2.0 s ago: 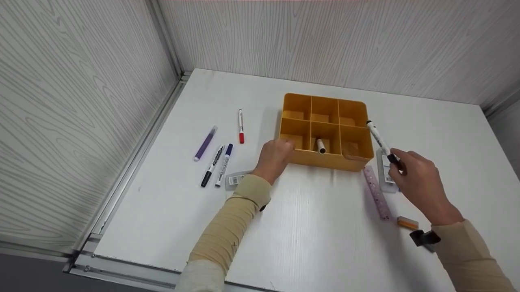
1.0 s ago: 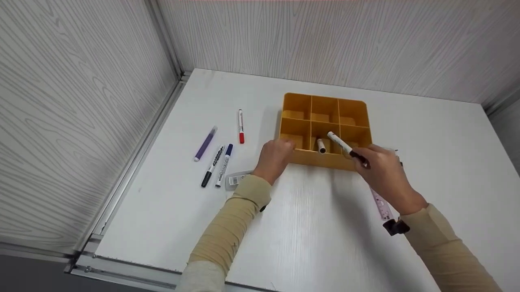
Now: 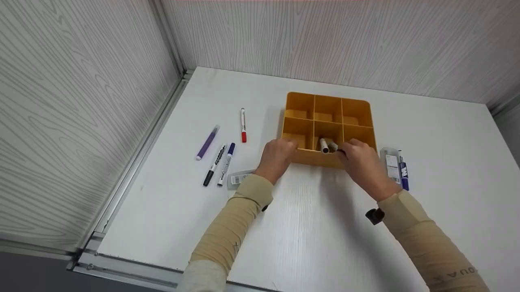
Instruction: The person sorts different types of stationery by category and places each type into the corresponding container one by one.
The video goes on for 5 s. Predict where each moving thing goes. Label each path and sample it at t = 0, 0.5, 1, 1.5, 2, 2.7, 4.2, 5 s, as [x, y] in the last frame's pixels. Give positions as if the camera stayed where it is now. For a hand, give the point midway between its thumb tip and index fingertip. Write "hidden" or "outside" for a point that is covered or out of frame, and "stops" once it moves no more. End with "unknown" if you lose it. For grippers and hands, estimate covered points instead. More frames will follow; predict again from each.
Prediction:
white marker with black cap: [334, 148] [329, 146] [326, 143] [320, 144] stops
right hand: [334, 149] [328, 149] [323, 147] [319, 146] [328, 143] [382, 141] [405, 178] [410, 176]

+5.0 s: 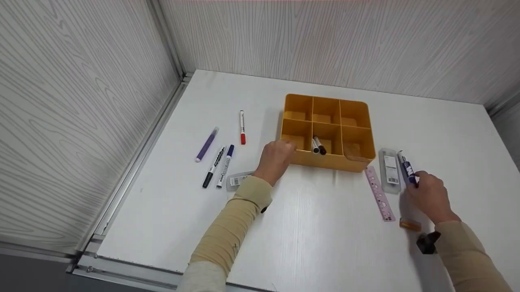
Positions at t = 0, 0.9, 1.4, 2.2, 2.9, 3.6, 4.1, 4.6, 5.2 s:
blue and white marker: [409, 170] [408, 150] [384, 141] [343, 148] [333, 150] [325, 146] stops
right hand: [409, 176] [410, 159] [390, 151] [351, 151] [334, 151] [325, 148] [325, 149] [323, 148] [337, 142]

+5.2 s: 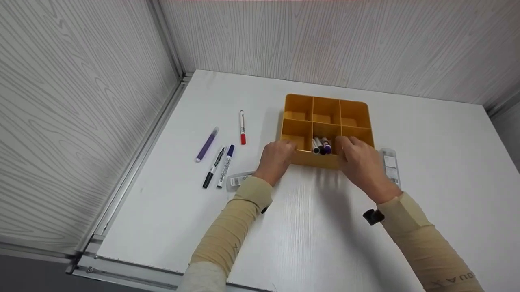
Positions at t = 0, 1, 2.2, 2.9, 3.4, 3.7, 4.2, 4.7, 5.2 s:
clear plastic case with label: [391, 168] [391, 168] [390, 168] [389, 167] [398, 156] [396, 144] [380, 131] [367, 127] [360, 123]
right hand: [337, 143] [394, 157] [383, 175] [389, 173] [397, 164] [397, 153] [385, 139] [373, 130] [364, 126]

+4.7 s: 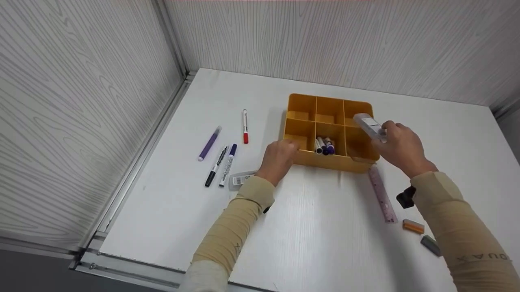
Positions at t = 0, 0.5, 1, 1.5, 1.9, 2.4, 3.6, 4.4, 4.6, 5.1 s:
clear plastic case with label: [370, 127] [364, 124] [358, 123] stops
right hand: [377, 131] [368, 126] [355, 122] [355, 121] [356, 123] [370, 122] [399, 156] [380, 189] [377, 190] [382, 187]

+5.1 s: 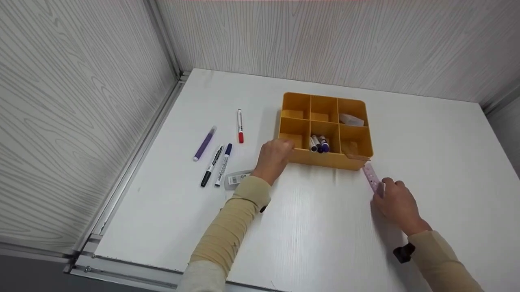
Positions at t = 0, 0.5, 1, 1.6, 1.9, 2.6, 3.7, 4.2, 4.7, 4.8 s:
pink patterned ruler: [375, 184] [379, 181] [387, 172] [385, 157] [377, 155] [359, 149] [350, 148] [352, 150] [356, 152] [356, 152]
right hand: [376, 183] [382, 181] [386, 173] [385, 161] [376, 157] [359, 148] [346, 146] [351, 141] [366, 139] [370, 140]

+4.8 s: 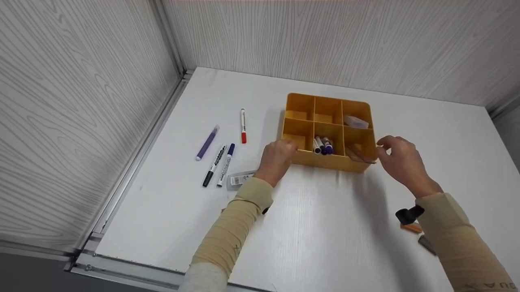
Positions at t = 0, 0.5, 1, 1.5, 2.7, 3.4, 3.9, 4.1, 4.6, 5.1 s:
orange and grey eraser: [410, 227] [410, 227] [410, 227] [410, 227] [410, 221] [409, 217] [408, 197] [405, 186] [377, 159] [338, 142]
right hand: [375, 143] [390, 152] [410, 167] [415, 189] [400, 218] [400, 215] [400, 194] [397, 182] [368, 157] [338, 138]

